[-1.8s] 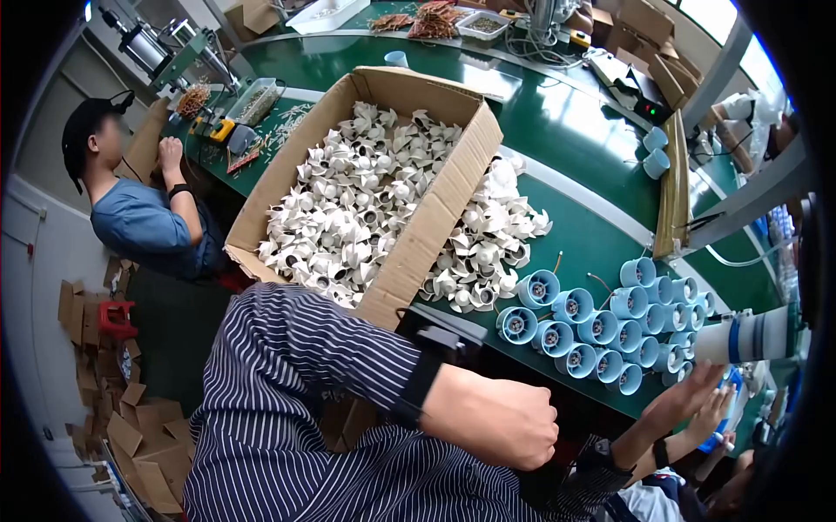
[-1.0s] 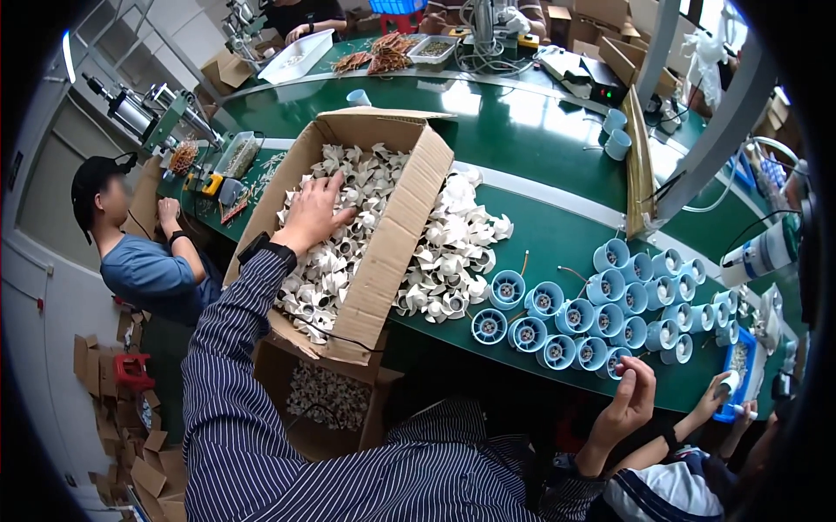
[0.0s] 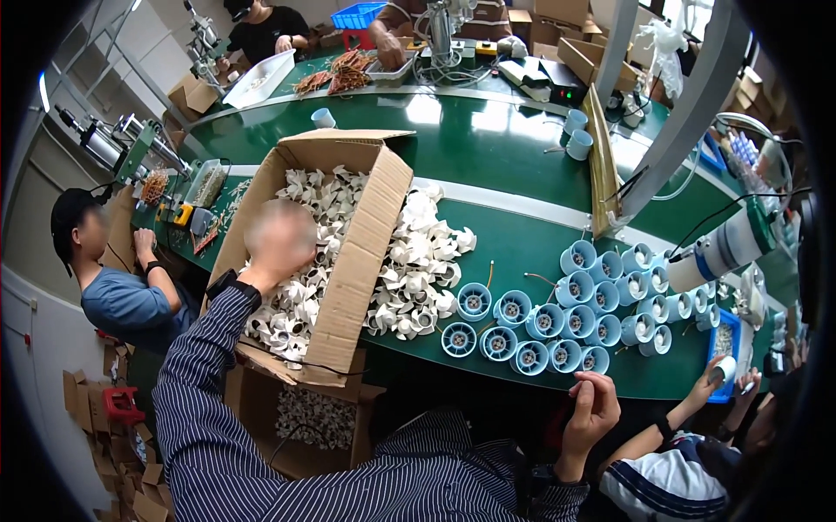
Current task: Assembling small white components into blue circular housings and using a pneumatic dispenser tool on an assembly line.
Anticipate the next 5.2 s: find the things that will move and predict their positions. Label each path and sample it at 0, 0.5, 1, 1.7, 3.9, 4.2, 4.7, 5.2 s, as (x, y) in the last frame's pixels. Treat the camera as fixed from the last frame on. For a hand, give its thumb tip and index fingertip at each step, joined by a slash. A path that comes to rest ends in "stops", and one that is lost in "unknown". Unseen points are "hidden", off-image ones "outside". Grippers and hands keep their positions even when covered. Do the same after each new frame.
handful of white plastic impellers: hidden hidden (315, 231) (306, 187) (535, 344) (534, 345) (537, 340) (528, 324)
left hand: (309, 248)/(306, 220) (302, 242)/(299, 221) (314, 241)/(313, 222) (328, 197)/(320, 184) (513, 345)/(535, 329) (510, 343)/(534, 328) (516, 343)/(537, 326) (523, 328)/(550, 310)
right hand: (587, 382)/(580, 377) (581, 383)/(576, 378) (580, 383)/(574, 380) (564, 381)/(556, 377) (607, 363)/(610, 367) (603, 362)/(608, 361) (586, 356)/(592, 351) (586, 348)/(572, 350)

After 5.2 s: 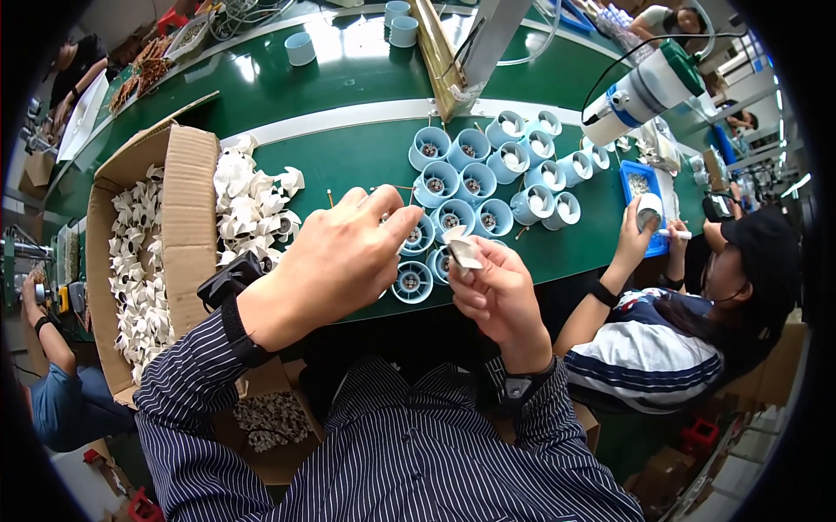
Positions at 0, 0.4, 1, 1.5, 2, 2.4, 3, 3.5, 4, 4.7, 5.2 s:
handful of white plastic impellers: (389, 248) (394, 245) (392, 249) (391, 244) (396, 252) (372, 241) (367, 234) (374, 229) (370, 210) (385, 234) (398, 252)
white plastic impeller: (464, 251) (521, 210) (496, 219) stops
white plastic impeller: hidden hidden hidden hidden (426, 247) (481, 209) (454, 219) stops
white plastic impeller: hidden hidden hidden hidden hidden hidden hidden (370, 266) (377, 265) (456, 265) (448, 267)
left hand: (386, 254)/(408, 222) (401, 261)/(414, 226) (406, 262)/(416, 230) (413, 261)/(420, 225) (415, 271)/(432, 228) (400, 248)/(407, 211) (402, 234)/(396, 214) (410, 215)/(399, 209) (406, 204)/(394, 200) (413, 212)/(404, 226) (420, 215)/(404, 253)
right hand: (473, 249)/(458, 257) (528, 209)/(526, 214) (510, 213)/(515, 214) (457, 244)/(457, 221) (444, 238)/(433, 255) (493, 205)/(489, 213) (459, 217)/(465, 213) (396, 275)/(403, 246) (392, 287)/(385, 277) (473, 257)/(478, 251) (454, 265)/(461, 263)

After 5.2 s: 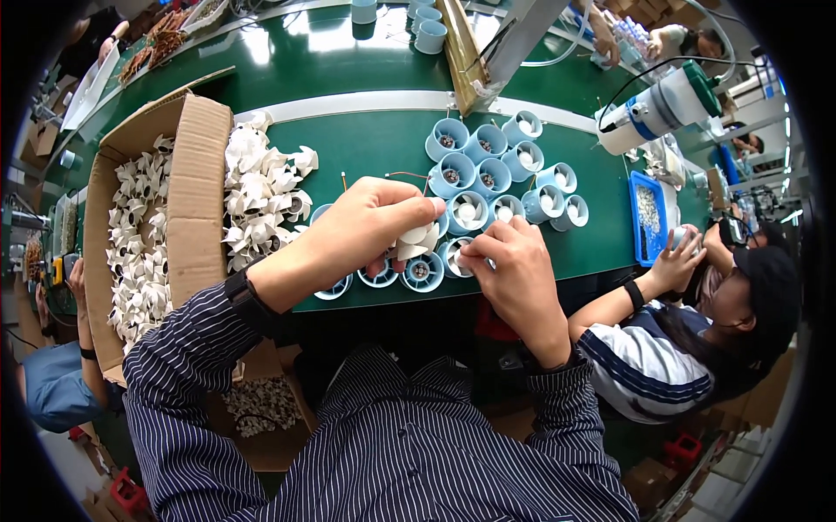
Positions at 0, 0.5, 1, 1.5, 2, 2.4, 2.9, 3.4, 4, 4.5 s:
handful of white plastic impellers: (415, 238) (418, 240) (430, 253) (413, 322) (412, 280) (417, 250) (417, 230) (419, 249) (426, 251) (422, 238)
white plastic impeller: hidden hidden hidden hidden hidden (431, 261) (520, 213) (541, 190) (500, 179) (493, 181)
left hand: (441, 202)/(421, 240) (441, 201)/(425, 247) (453, 219)/(439, 257) (437, 314)/(403, 305) (431, 262)/(399, 269) (444, 224)/(426, 259) (440, 247)/(429, 232) (454, 261)/(438, 255) (445, 279)/(440, 249) (450, 270)/(447, 235)
right hand: (465, 257)/(472, 256) (468, 256)/(473, 255) (475, 253)/(481, 256) (475, 258)/(476, 256) (471, 254)/(480, 251) (444, 265)/(445, 250) (527, 218)/(514, 204) (541, 189)/(530, 188) (510, 174)/(515, 173) (496, 178)/(504, 178)

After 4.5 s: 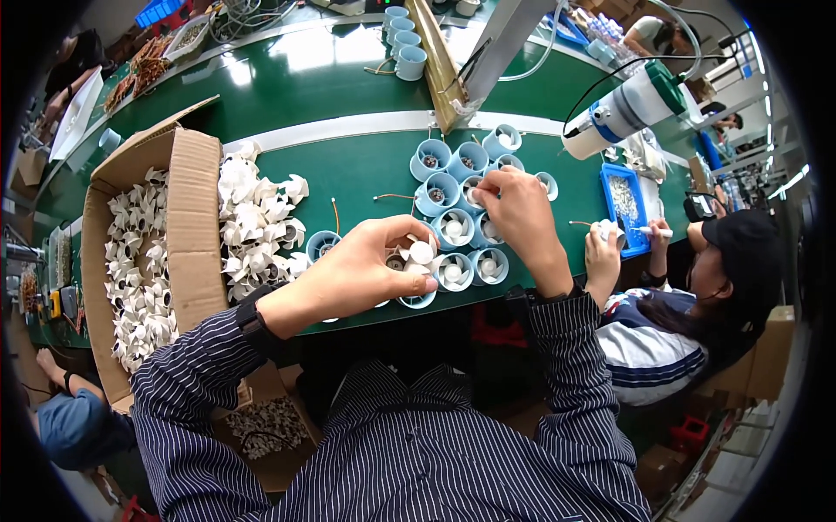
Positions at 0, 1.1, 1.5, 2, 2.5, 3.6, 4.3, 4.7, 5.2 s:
handful of white plastic impellers: (411, 258) (393, 266) (398, 248) (396, 243) (402, 234) hidden hidden hidden hidden
white plastic impeller: hidden (417, 240) (453, 182) (439, 190) stops
left hand: (440, 286)/(435, 253) (408, 212)/(421, 245) (407, 251)/(419, 242) (413, 267)/(423, 234) (412, 262)/(424, 226) (406, 298)/(421, 257) (399, 307)/(421, 261) stops
right hand: (478, 192)/(486, 191) (433, 258)/(433, 240) (466, 173)/(471, 171) (452, 178)/(458, 179) (438, 191)/(451, 188) (486, 149)/(490, 147) (471, 158)/(477, 156) (440, 192)/(442, 186) (476, 184)/(479, 178)

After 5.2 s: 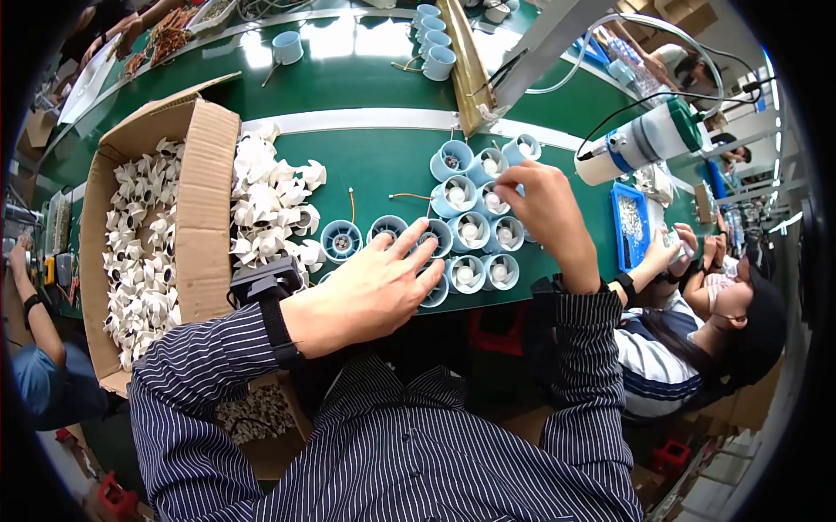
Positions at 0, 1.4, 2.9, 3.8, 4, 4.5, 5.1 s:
handful of white plastic impellers: hidden hidden (344, 259) (390, 246) (386, 245) stops
white plastic impeller: hidden hidden (384, 230) (476, 161) (457, 158) stops
left hand: (407, 306)/(437, 259) (206, 237)/(207, 188) (369, 235)/(388, 221) (402, 273)/(419, 246) (397, 270)/(417, 232) (398, 274)/(420, 219) (408, 268)/(431, 190)
right hand: (495, 189)/(498, 184) (505, 203)/(518, 209) (410, 228)/(399, 204) (492, 157)/(493, 162) (473, 150)/(477, 150) (452, 160)/(459, 155) (432, 245)/(429, 224)

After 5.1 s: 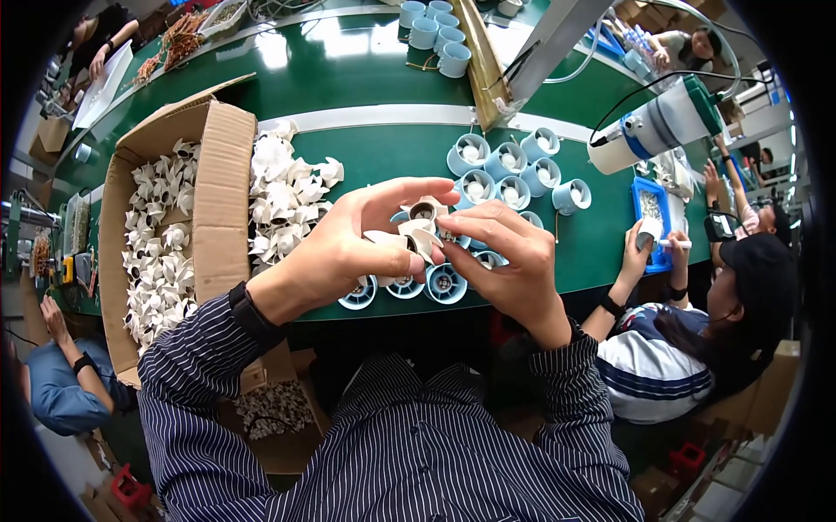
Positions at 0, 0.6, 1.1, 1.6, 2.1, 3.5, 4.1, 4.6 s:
handful of white plastic impellers: (398, 238) (406, 256) (415, 263) (395, 282) (389, 254) (386, 246) (401, 197) (411, 214)
white plastic impeller: (423, 239) (448, 282) (445, 287) (442, 286) (442, 286) (442, 286) hidden hidden
white plastic impeller: hidden (421, 252) (426, 259) (429, 256) (461, 224) (447, 238) hidden hidden
white plastic impeller: hidden hidden hidden hidden hidden (482, 225) (406, 277) (403, 276)
left hand: (423, 265)/(447, 186) (415, 250)/(436, 237) (415, 269)/(438, 245) (422, 265)/(443, 263) (407, 237)/(429, 236) (409, 215)/(422, 197) (414, 214)/(419, 203) (419, 238)/(431, 193)
right hand: (448, 241)/(445, 220) (468, 274)/(470, 267) (454, 282)/(456, 277) (449, 268)/(448, 254) (476, 210)/(483, 210) (490, 233)/(479, 241) (426, 269)/(424, 261) (411, 273)/(414, 265)

